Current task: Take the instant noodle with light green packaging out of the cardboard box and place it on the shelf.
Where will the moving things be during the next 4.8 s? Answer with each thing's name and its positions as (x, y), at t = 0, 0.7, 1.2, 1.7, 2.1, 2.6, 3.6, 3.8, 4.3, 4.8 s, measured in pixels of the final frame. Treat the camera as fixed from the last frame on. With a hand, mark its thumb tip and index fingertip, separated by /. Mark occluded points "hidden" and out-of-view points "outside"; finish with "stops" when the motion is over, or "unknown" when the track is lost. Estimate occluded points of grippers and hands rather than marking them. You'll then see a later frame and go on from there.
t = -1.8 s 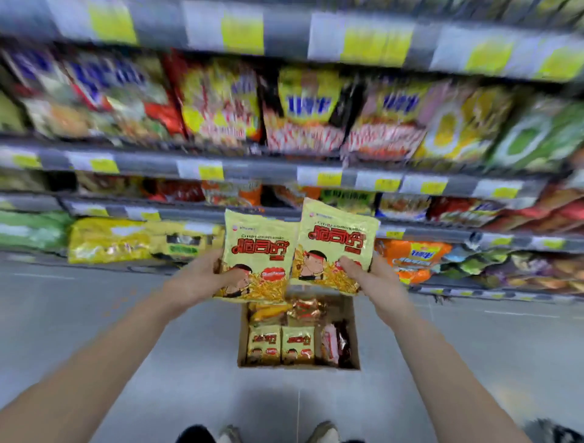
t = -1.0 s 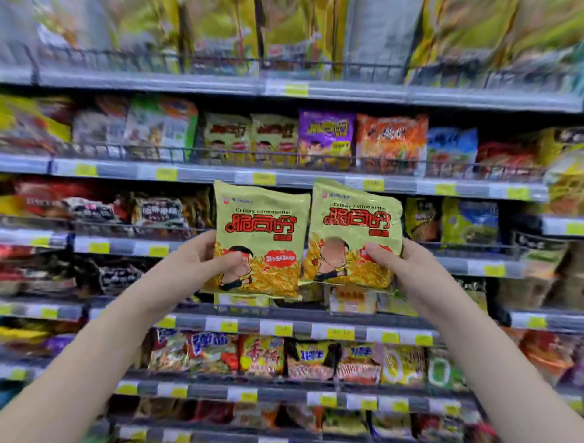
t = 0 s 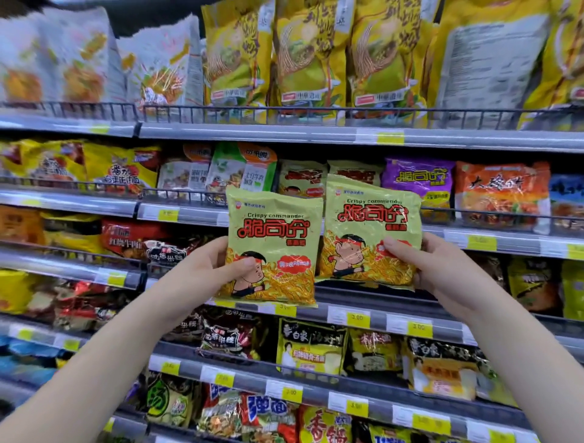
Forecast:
light green instant noodle pack: (370, 232) (338, 203) (330, 174) (311, 180) (309, 183) (316, 182) (297, 179) stops
light green instant noodle pack: (272, 247) (253, 210) (239, 198) (238, 195) (238, 199) (252, 198) (304, 190) (325, 184) (346, 175) (346, 178)
left hand: (257, 260)/(261, 247) (244, 216)/(246, 212) (229, 206)/(234, 199) (228, 204)/(233, 196) (229, 207)/(234, 199) (241, 207)/(246, 198) (295, 195)/(296, 191) (315, 188)/(316, 185) (335, 177)/(329, 172) (340, 193)/(329, 180)
right hand: (384, 239)/(380, 234) (336, 202)/(337, 205) (322, 172)/(330, 177) (301, 174)/(325, 171) (298, 184)/(323, 180) (297, 188)/(319, 181) (325, 172)/(331, 183) (336, 185)/(352, 176) (355, 168)/(376, 165) (358, 182)/(370, 180)

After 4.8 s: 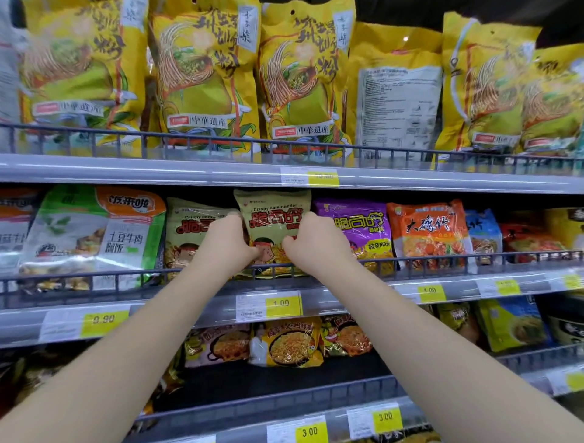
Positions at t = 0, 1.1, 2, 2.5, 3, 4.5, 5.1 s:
light green instant noodle pack: (273, 230) (273, 240) (282, 244) stops
left hand: (267, 251)/(249, 234) (257, 252)/(251, 235) (288, 387)/(277, 342) outside outside outside outside
right hand: (290, 236)/(304, 231) (289, 248)/(294, 244) (336, 370)/(335, 337) outside outside outside outside

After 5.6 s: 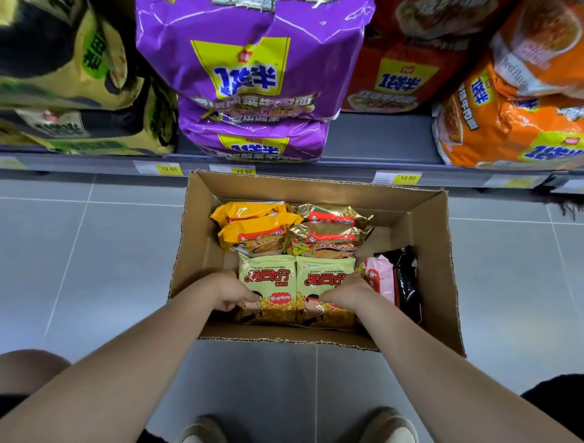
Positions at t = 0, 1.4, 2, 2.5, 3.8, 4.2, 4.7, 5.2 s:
light green instant noodle pack: (267, 289) (249, 275) hidden hidden hidden hidden hidden hidden
light green instant noodle pack: (325, 291) (320, 275) hidden hidden hidden hidden hidden hidden
left hand: (257, 301)/(253, 297) (244, 278)/(245, 260) unknown
right hand: (319, 297)/(354, 275) (322, 273)/(330, 269) unknown

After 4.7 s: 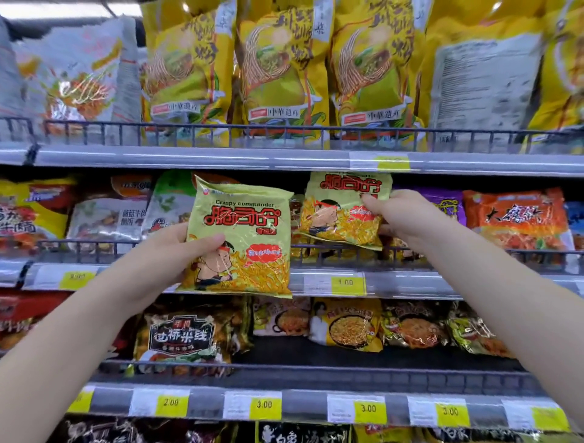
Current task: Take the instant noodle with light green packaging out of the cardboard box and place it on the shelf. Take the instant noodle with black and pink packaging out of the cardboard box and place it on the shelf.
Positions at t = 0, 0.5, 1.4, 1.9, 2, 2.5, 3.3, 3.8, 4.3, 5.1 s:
light green instant noodle pack: (239, 237) (240, 233) (262, 208) (270, 217) (270, 219) (269, 219) (281, 222) (281, 222) hidden hidden
light green instant noodle pack: (345, 208) (346, 216) (347, 223) (346, 223) (347, 224) (346, 223) (348, 219) (348, 219) hidden hidden
left hand: (228, 238)/(234, 239) (226, 233)/(234, 232) (252, 198)/(243, 200) (260, 217)/(245, 209) (261, 222)/(236, 205) (255, 225)/(233, 199) (309, 229)/(293, 202) (408, 344)/(394, 315) outside outside
right hand: (359, 195)/(366, 204) (358, 210)/(373, 211) (373, 225)/(387, 214) (372, 226)/(386, 211) (373, 226)/(386, 211) (373, 229)/(380, 215) (387, 239)/(389, 227) (454, 341)/(447, 321) outside outside

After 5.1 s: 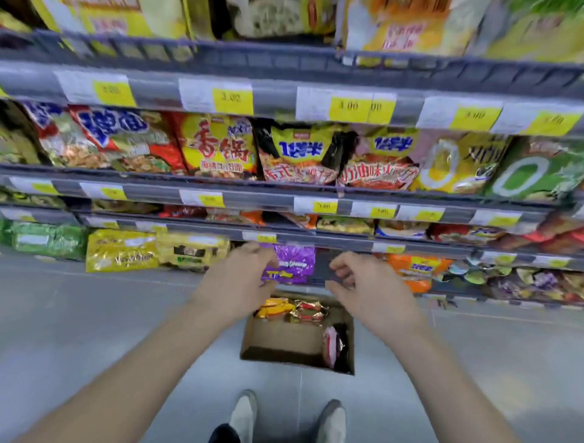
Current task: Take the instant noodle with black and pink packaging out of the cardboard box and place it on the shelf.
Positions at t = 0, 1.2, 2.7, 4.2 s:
pink instant noodle pack: (329, 345) (328, 341) (310, 347) hidden
left hand: (278, 279)/(277, 264) (311, 340)/(312, 332) (328, 326)/(337, 324) unknown
right hand: (326, 282)/(328, 269) (329, 351)/(336, 342) (325, 354)/(325, 343) unknown

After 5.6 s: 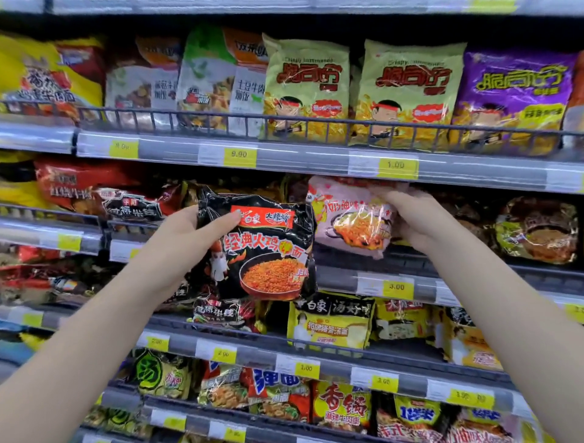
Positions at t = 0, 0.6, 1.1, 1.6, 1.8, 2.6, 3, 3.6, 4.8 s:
pink instant noodle pack: (353, 216) (325, 204) (316, 204) stops
black instant noodle pack: (259, 247) (261, 265) (261, 273) (274, 263) (303, 254) (510, 250) (503, 227) (469, 224) (518, 234)
left hand: (244, 208)/(242, 218) (248, 232)/(248, 233) (247, 240)/(248, 241) (263, 228)/(259, 236) (291, 220)/(286, 231) (497, 257)/(466, 247) (501, 225)/(444, 202) (448, 233)/(420, 211) (482, 258)/(474, 234)
right hand: (367, 190)/(370, 190) (322, 185)/(336, 183) (319, 195)/(342, 192) (337, 202)/(354, 210) (363, 204)/(349, 221) (547, 251)/(539, 241) (536, 218)/(528, 213) (491, 223)/(503, 221) (533, 259)/(522, 242)

